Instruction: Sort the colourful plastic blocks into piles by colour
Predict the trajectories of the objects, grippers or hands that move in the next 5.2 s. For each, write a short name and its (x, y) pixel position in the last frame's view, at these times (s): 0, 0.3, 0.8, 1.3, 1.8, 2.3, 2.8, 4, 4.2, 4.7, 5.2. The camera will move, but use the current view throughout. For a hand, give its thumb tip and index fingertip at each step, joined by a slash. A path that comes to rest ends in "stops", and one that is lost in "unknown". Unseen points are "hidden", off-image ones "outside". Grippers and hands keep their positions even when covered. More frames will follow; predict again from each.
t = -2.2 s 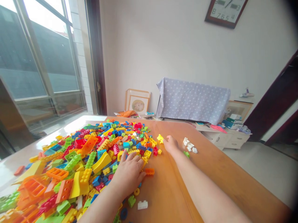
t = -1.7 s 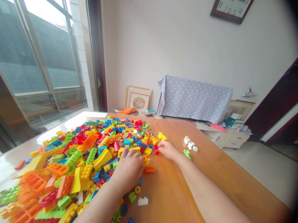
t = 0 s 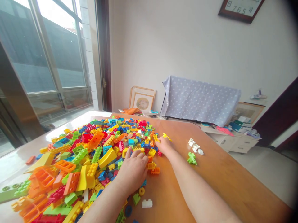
narrow yellow block: (156, 138) (158, 137) (173, 137) (171, 139) (171, 139) (171, 139) (171, 139) hidden hidden hidden hidden
square yellow block: (152, 152) (152, 152) (152, 152) (152, 152) (152, 152) (156, 154) (160, 150) (167, 143) (165, 145) stops
left hand: (145, 167)/(147, 167) (146, 168)/(149, 167) (146, 168)/(148, 168) (147, 168)/(148, 167) (140, 165)/(146, 159) (143, 170)/(146, 168) (147, 161)/(148, 164) (145, 149)/(143, 150) (144, 147)/(142, 150) (139, 146)/(138, 146) (134, 144)/(132, 142)
right hand: (156, 142)/(158, 142) (159, 141)/(159, 141) (174, 141)/(174, 141) (175, 141)/(174, 138) (154, 154)/(151, 150) (155, 156)/(155, 149) (162, 148)/(158, 145) (169, 147)/(172, 140) (172, 147)/(173, 142) (160, 152)/(159, 153) (157, 179)/(158, 177)

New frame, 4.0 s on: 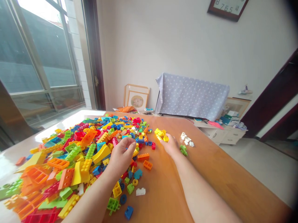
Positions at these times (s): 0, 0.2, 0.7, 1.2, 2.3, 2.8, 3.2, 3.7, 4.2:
orange rectangular block: (148, 165) (148, 165) (148, 165) (147, 166) (164, 169) stops
long orange block: (143, 157) (143, 157) (143, 157) (143, 157) (163, 158) (162, 161) hidden hidden hidden
orange studded block: hidden hidden (129, 161) (129, 161) (129, 161) (129, 161) (128, 158) (148, 154) (154, 159)
left hand: (137, 143)/(136, 144) (136, 142)/(135, 144) (132, 140)/(131, 141) (126, 139)/(125, 138) (128, 144)/(128, 143) (122, 153)/(128, 148) (126, 160)/(130, 158) (149, 157)/(150, 156) (122, 137)/(121, 136)
right hand: (162, 141)/(165, 135) (165, 142)/(166, 136) (153, 146)/(152, 147) (149, 170)/(151, 168) (162, 161)/(164, 158) (158, 151)/(158, 151) (154, 151)/(152, 151) (150, 155)/(149, 150) (156, 158)/(161, 158)

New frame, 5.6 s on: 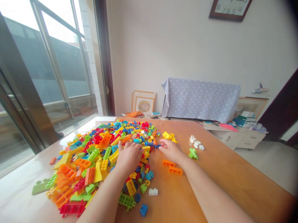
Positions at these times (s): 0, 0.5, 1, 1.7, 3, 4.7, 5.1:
flat orange studded block: hidden (155, 142) (168, 146) (174, 161) (174, 165) stops
left hand: (142, 150)/(143, 150) (139, 149)/(141, 146) (145, 151)/(147, 150) (151, 157)/(153, 156) (157, 160)/(160, 159) (73, 199)/(86, 185) (125, 151)/(127, 141)
right hand: (160, 148)/(159, 142) (155, 145)/(154, 140) (171, 146)/(171, 143) (180, 159)/(178, 158) (199, 166)/(201, 169) (216, 155)/(216, 157) (169, 171)/(167, 150)

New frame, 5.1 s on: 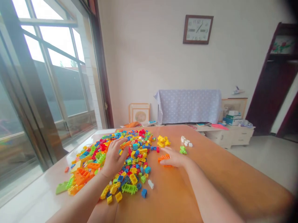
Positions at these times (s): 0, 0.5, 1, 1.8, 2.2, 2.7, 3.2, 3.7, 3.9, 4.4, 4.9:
left hand: (127, 148)/(128, 141) (127, 149)/(128, 146) (129, 156)/(133, 151) (132, 161)/(135, 161) (131, 163)/(137, 160) (133, 162)/(139, 158) (135, 163)/(139, 161) (135, 157)/(138, 156) (130, 159)/(134, 158) (110, 170)/(115, 165) (108, 167)/(115, 160)
right hand: (162, 164)/(161, 148) (155, 161)/(160, 154) (146, 155)/(143, 151) (150, 155)/(147, 153) (150, 156)/(145, 153) (154, 158)/(150, 153) (155, 155)/(152, 150) (151, 159)/(148, 155) (150, 161)/(147, 157) stops

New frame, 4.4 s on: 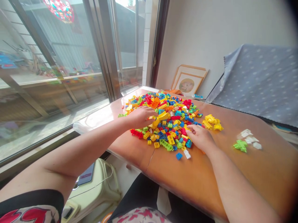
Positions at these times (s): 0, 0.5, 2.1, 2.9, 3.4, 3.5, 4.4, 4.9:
long yellow block: (188, 128) (188, 129) (212, 123) (216, 119) hidden hidden hidden hidden
small yellow block: hidden hidden hidden hidden (191, 124) (191, 124) (191, 124) (196, 118)
left hand: (154, 120)/(158, 118) (153, 118)/(159, 114) (174, 110)/(177, 109) (172, 107)/(170, 108) (172, 108)/(170, 108) (172, 108)/(170, 108) (173, 108)/(171, 108) (175, 108)/(173, 107)
right hand: (187, 132)/(187, 128) (188, 133)/(187, 128) (214, 124)/(214, 123) (193, 116)/(192, 116) (200, 118)/(197, 118) (200, 119)/(197, 117) (195, 123)/(194, 121) (198, 120)/(197, 119)

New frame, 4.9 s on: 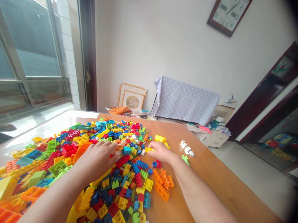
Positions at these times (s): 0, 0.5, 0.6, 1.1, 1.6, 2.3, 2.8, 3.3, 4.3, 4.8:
small yellow block: (149, 150) (157, 148) hidden hidden hidden hidden hidden hidden hidden hidden
bunch of green blocks: (185, 160) (185, 160) (185, 160) (185, 160) (185, 160) (212, 180) stops
bunch of yellow blocks: (162, 141) (159, 140) (158, 140) (160, 139) (167, 142) (167, 142) (167, 142) (162, 138) (173, 140) (173, 140)
left hand: (120, 154)/(119, 149) (121, 153)/(120, 149) (122, 155)/(123, 148) (124, 162)/(126, 152) (134, 159)/(133, 146) (156, 169)/(149, 160) (152, 173)/(151, 166) (151, 175)/(151, 171) stops
right hand: (151, 153)/(151, 151) (157, 142)/(160, 136) (154, 143)/(157, 135) (158, 139)/(160, 133) (189, 152)/(188, 149) (203, 177)/(200, 169) (176, 157)/(172, 152) (159, 143)/(157, 138) (183, 142)/(182, 139) (186, 147)/(185, 143)

